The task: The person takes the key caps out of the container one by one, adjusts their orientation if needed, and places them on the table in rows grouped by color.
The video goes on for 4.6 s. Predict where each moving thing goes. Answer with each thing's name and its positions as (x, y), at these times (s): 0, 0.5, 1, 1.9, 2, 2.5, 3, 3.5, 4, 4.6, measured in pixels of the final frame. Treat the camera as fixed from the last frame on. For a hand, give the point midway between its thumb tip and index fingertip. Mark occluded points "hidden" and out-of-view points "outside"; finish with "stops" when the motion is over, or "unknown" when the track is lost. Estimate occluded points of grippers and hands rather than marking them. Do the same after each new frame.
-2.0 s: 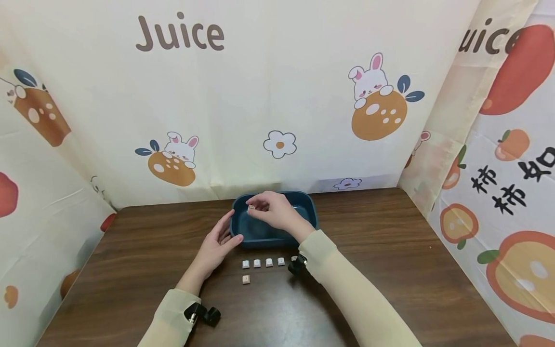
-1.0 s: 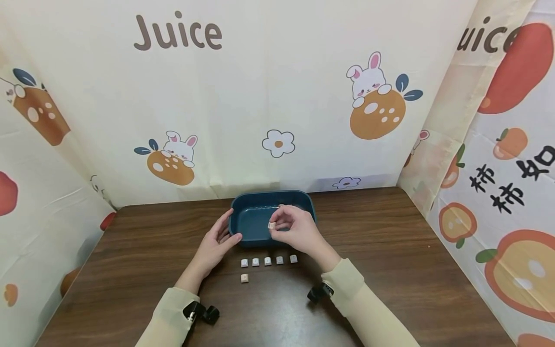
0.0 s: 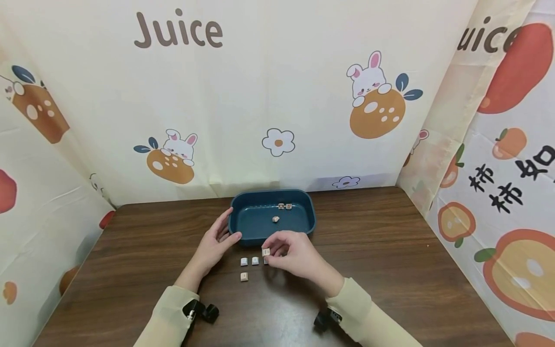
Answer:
peach key cap: (265, 253) (257, 271) (255, 276) stops
right hand: (263, 256) (254, 275) (253, 280) (252, 279) (253, 278) (253, 279) (258, 260) (265, 230) (268, 211) (271, 219)

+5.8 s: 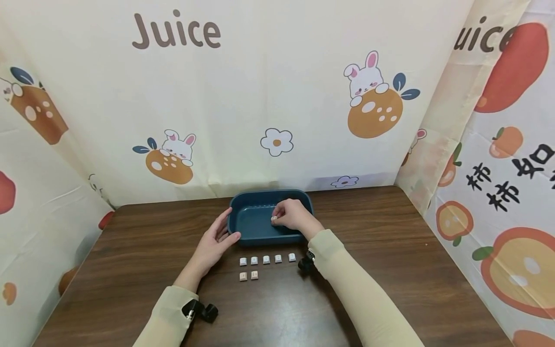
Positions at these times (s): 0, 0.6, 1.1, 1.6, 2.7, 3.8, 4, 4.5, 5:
peach key cap: (274, 219) (270, 217) (265, 212) (267, 228) (266, 269) (267, 274) stops
right hand: (272, 222) (267, 220) (263, 216) (265, 231) (263, 273) (265, 278) (265, 278) (265, 277) (268, 242)

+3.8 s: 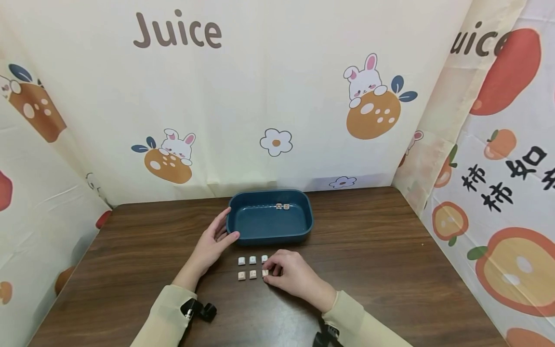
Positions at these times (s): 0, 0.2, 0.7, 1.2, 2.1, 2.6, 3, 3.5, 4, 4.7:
peach key cap: (278, 206) (278, 206) (278, 206) (278, 206) (279, 206) (270, 212) (262, 218) (262, 217) (262, 218) (260, 210)
right hand: (263, 277) (263, 277) (264, 276) (267, 241) (269, 209) (260, 215) (257, 219) (258, 220) (258, 220) (256, 212)

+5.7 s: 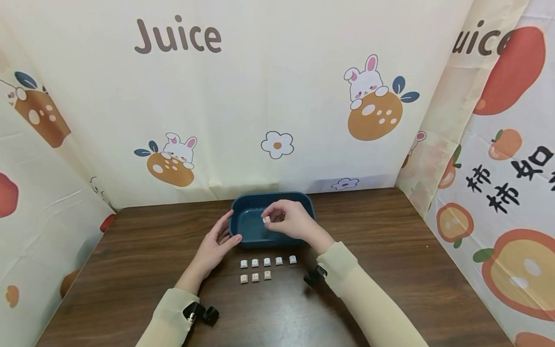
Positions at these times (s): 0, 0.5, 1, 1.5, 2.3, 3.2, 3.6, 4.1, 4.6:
peach key cap: (266, 220) (272, 238) (278, 265) (280, 273) stops
right hand: (263, 223) (270, 243) (275, 270) (278, 277) (278, 278) (279, 275) (280, 249) (276, 217) (275, 215)

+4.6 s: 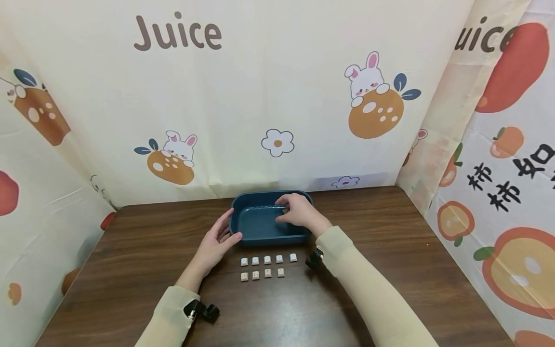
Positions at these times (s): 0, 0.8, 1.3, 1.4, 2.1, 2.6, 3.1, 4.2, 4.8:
peach key cap: (285, 210) (279, 215) (279, 213) (277, 212) (277, 209) (283, 222) (286, 232) (293, 266) (296, 271)
right hand: (275, 213) (274, 215) (275, 216) (273, 215) (273, 212) (280, 225) (283, 237) (290, 271) (294, 275)

